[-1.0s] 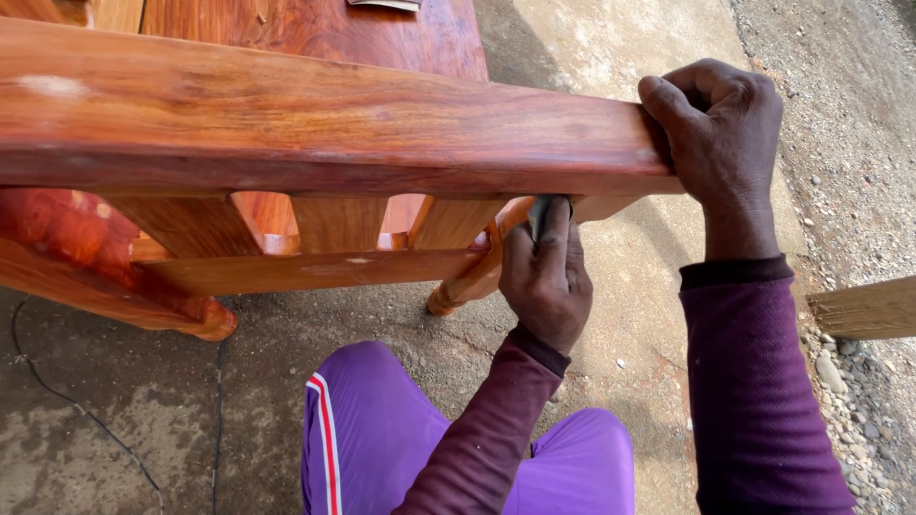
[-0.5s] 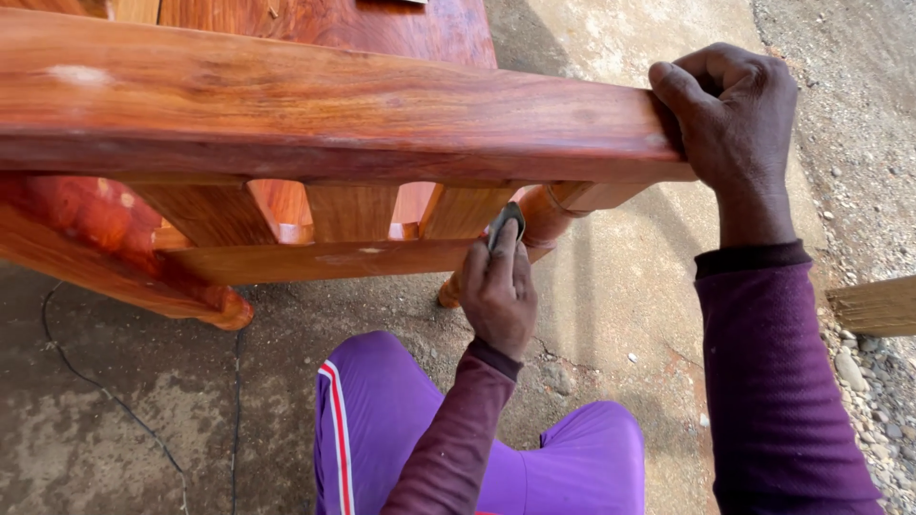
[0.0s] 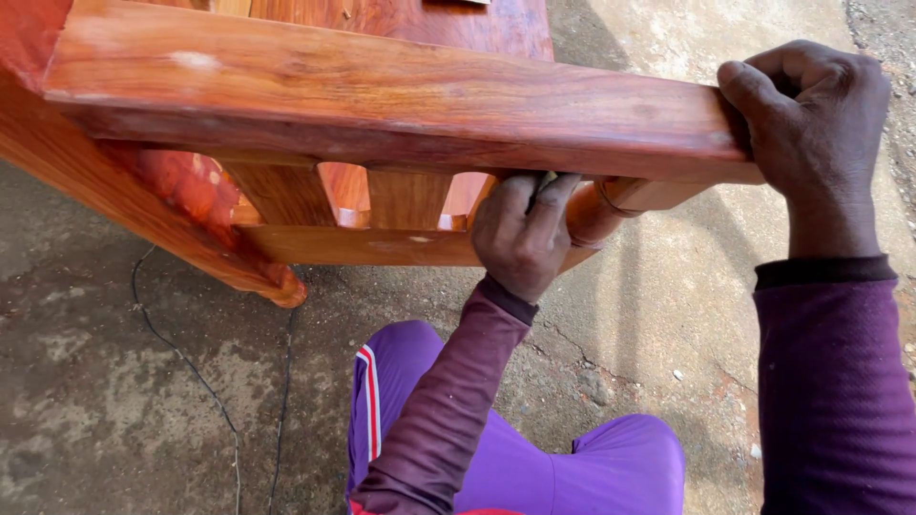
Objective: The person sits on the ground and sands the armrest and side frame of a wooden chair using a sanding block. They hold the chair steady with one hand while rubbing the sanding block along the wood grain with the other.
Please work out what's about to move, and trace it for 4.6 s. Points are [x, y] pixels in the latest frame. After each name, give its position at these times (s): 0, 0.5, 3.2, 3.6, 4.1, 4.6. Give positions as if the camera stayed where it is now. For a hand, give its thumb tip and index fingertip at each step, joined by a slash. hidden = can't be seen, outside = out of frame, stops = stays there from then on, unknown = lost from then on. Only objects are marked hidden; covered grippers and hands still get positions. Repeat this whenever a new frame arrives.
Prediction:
grey folded sandpaper pad: [547, 179] [537, 185] [279, 179] [534, 200] [577, 219] [504, 252]
left hand: [556, 183]/[557, 166] [510, 160]/[478, 152] [261, 158]/[211, 141] [523, 183]/[501, 170] [566, 200]/[554, 187] [513, 233]/[498, 236]
right hand: [736, 70]/[748, 78] [737, 70]/[745, 85] [744, 80]/[751, 102] [729, 79]/[745, 95] [734, 89]/[747, 97] [728, 92]/[742, 97]

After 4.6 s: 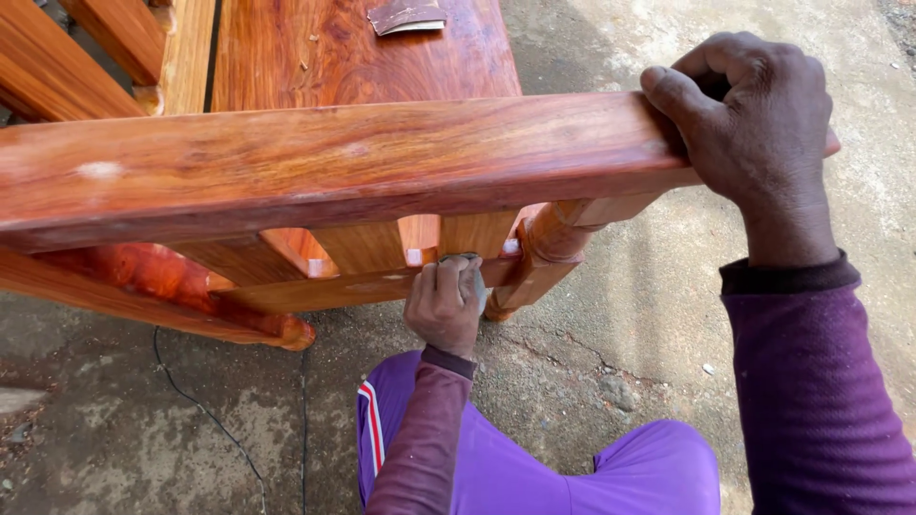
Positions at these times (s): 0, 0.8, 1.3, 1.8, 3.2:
grey folded sandpaper pad: [471, 276] [477, 239] [460, 255] [465, 258] [477, 279]
left hand: [477, 254]/[462, 261] [469, 204]/[447, 208] [457, 216]/[432, 229] [459, 224]/[435, 233] [467, 258]/[454, 262]
right hand: [659, 79]/[677, 80] [678, 52]/[692, 66] [665, 62]/[678, 70] [665, 76]/[673, 75] [660, 83]/[673, 83]

